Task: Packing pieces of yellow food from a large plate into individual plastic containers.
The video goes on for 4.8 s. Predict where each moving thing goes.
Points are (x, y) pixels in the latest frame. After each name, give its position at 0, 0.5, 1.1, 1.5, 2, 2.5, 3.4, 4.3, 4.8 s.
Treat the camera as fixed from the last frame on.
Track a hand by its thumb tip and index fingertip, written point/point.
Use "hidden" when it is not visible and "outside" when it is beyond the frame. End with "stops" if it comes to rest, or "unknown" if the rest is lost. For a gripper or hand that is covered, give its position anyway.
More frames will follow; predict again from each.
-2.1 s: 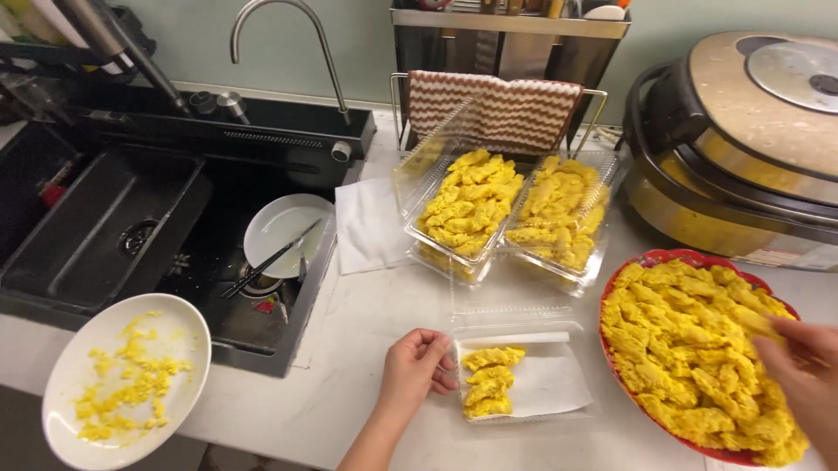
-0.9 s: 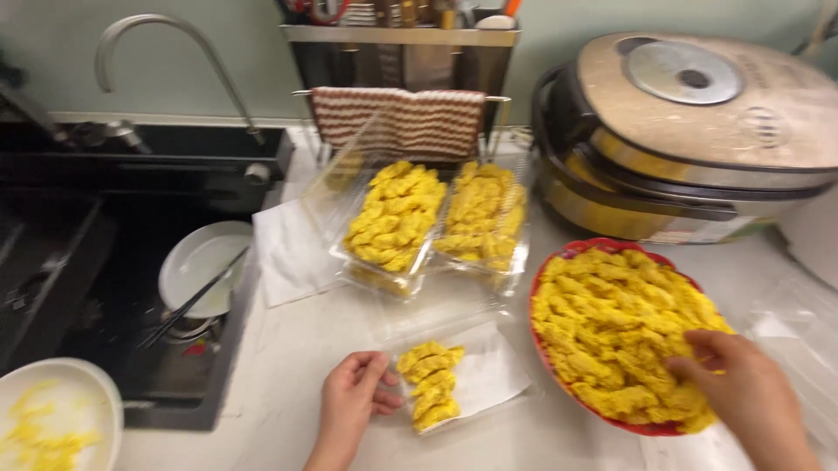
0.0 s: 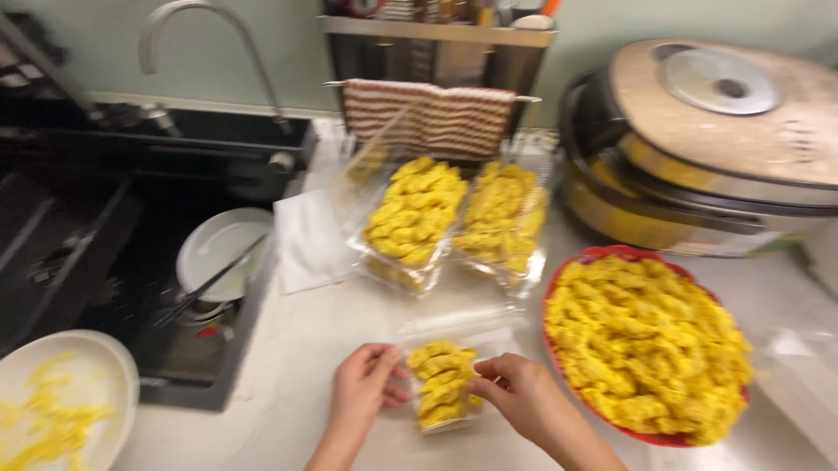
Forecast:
yellow food piece: hidden (724, 322) (578, 331) (494, 373) stops
yellow food piece: hidden hidden hidden hidden (685, 353) (484, 390) (472, 409) stops
yellow food piece: hidden hidden hidden hidden hidden hidden (644, 318) (435, 375) (426, 383)
right hand: (472, 383)/(478, 374) (720, 326)/(734, 310) (590, 343)/(586, 319) (535, 359)/(532, 345) (677, 358)/(680, 348) (501, 399)/(482, 388) (641, 324)/(641, 311) (447, 385)/(435, 374) (427, 397)/(433, 376)

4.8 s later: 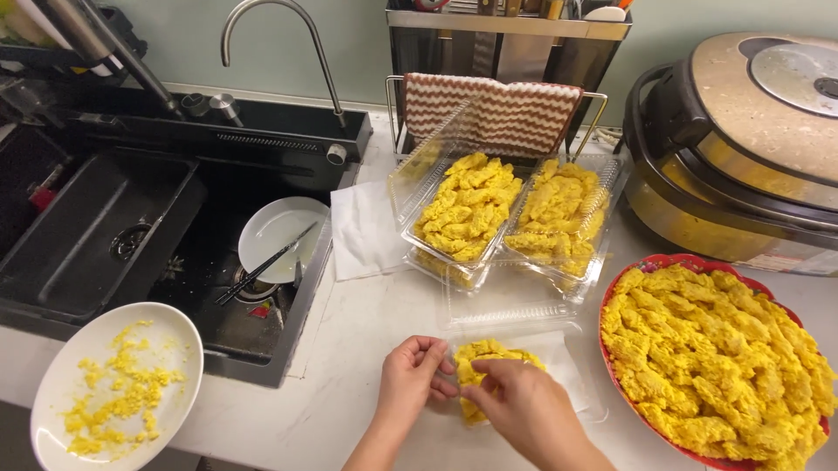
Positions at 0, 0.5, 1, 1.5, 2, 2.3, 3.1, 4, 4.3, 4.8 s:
yellow food piece: hidden hidden (748, 389) (486, 368) stops
yellow food piece: hidden hidden hidden hidden hidden (708, 363) (566, 393) (569, 400) stops
yellow food piece: hidden hidden hidden hidden hidden hidden hidden hidden (629, 349) (597, 344)
left hand: (445, 344)/(446, 351) (450, 364)/(447, 354) stops
right hand: (469, 392)/(475, 372) (644, 350)/(654, 331) (750, 368)/(750, 355) (501, 359)/(494, 349) (611, 345)/(610, 326) (731, 384)/(698, 346) (559, 391)/(563, 366) (643, 375)/(654, 353) (615, 361)/(624, 333) (588, 354)/(592, 348)

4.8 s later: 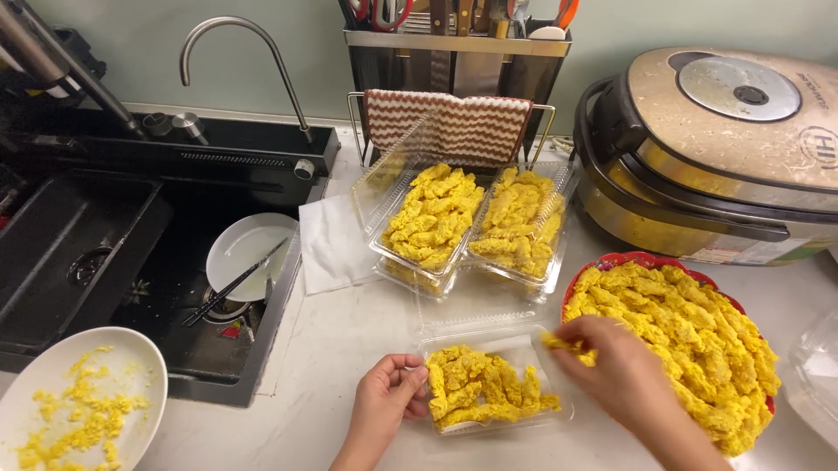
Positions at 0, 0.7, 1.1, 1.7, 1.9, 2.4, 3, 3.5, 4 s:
yellow food piece: (559, 343) (540, 372) stops
yellow food piece: hidden (597, 301) (597, 301) (585, 312) (558, 317) (506, 350) stops
yellow food piece: hidden hidden hidden hidden hidden hidden (666, 353) (525, 370) (524, 373)
right hand: (551, 353)/(555, 347) (601, 309)/(591, 283) (581, 328)/(567, 301) (589, 326)/(580, 306) (564, 334)/(560, 312) (572, 350)/(575, 342) (655, 366)/(655, 347) (530, 368)/(534, 356) (709, 446)/(687, 393)

